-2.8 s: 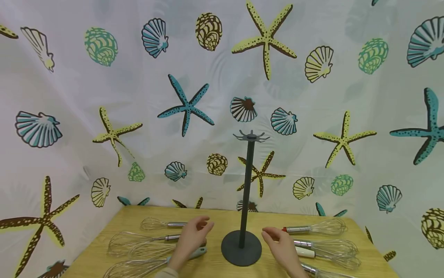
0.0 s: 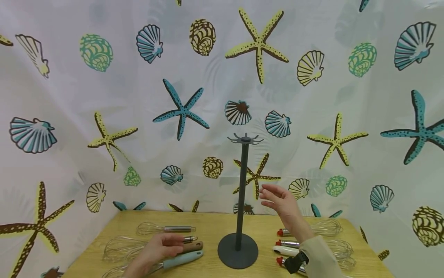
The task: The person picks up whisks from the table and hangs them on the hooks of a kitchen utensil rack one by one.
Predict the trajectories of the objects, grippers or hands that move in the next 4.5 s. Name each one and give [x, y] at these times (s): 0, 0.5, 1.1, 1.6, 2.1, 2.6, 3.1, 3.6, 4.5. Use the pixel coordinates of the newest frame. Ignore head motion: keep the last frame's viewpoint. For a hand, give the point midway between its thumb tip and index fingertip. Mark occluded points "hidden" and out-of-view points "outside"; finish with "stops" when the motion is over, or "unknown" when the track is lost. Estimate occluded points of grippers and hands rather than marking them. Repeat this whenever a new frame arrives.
whisk with light blue handle: [164, 264] [164, 264] [164, 264] [164, 264] [165, 264] [168, 262] [172, 254] [175, 244] [179, 235]
left hand: [176, 233] [175, 235] [172, 241] [169, 246] [170, 248] [175, 244] [178, 238] [182, 227] [182, 218]
right hand: [247, 183] [247, 172] [247, 164] [246, 156] [244, 153] [247, 144] [246, 140] [242, 140] [240, 141]

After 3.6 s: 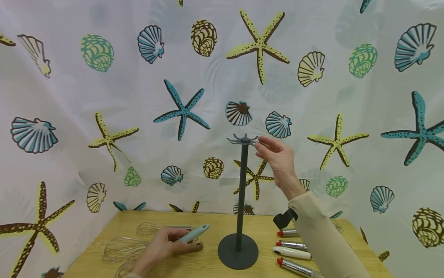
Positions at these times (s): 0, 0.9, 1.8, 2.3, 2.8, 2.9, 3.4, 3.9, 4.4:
whisk with light blue handle: [176, 244] [179, 235] [185, 220] [191, 210] [196, 201] [198, 198] [202, 196] [207, 195] [210, 197]
left hand: [183, 227] [182, 219] [186, 204] [189, 196] [192, 188] [194, 186] [196, 181] [201, 180] [203, 179]

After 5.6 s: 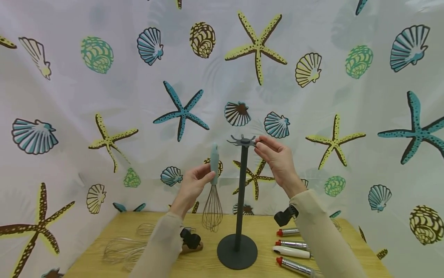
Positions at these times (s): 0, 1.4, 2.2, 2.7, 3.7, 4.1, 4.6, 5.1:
whisk with light blue handle: [214, 184] [220, 171] [222, 168] [225, 170] [233, 173] stops
left hand: [205, 165] [212, 156] [215, 154] [217, 156] [216, 160] [212, 166] [208, 170] [200, 178]

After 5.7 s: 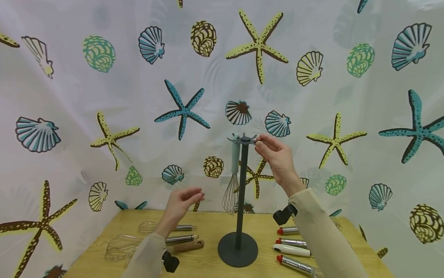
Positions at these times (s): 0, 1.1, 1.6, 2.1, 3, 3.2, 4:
left hand: [193, 186] [185, 204] [183, 209] [183, 217] [181, 229] [180, 230] [178, 235]

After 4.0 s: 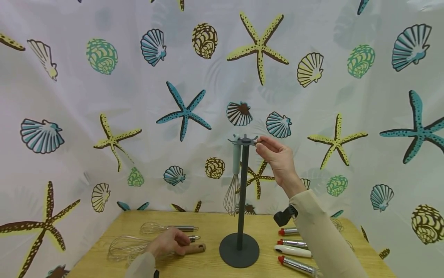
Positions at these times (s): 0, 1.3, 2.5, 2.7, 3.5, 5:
whisk with brown wooden handle: [173, 252] [182, 235] [191, 220] [192, 216] [198, 208] [206, 196]
left hand: [180, 236] [189, 214] [192, 201] [193, 198] [196, 191] [199, 178]

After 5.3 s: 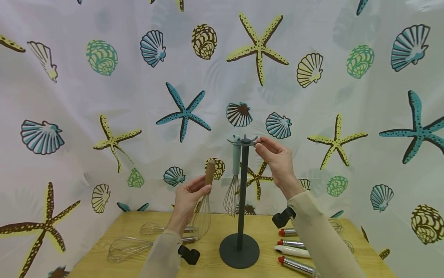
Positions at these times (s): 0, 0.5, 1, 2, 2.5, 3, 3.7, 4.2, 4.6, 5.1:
whisk with brown wooden handle: [207, 192] [210, 186] [212, 184] [219, 173] [221, 172] [222, 172] [225, 171] stops
left hand: [199, 176] [201, 170] [205, 167] [209, 158] [211, 156] [212, 155] [215, 155] [220, 156] stops

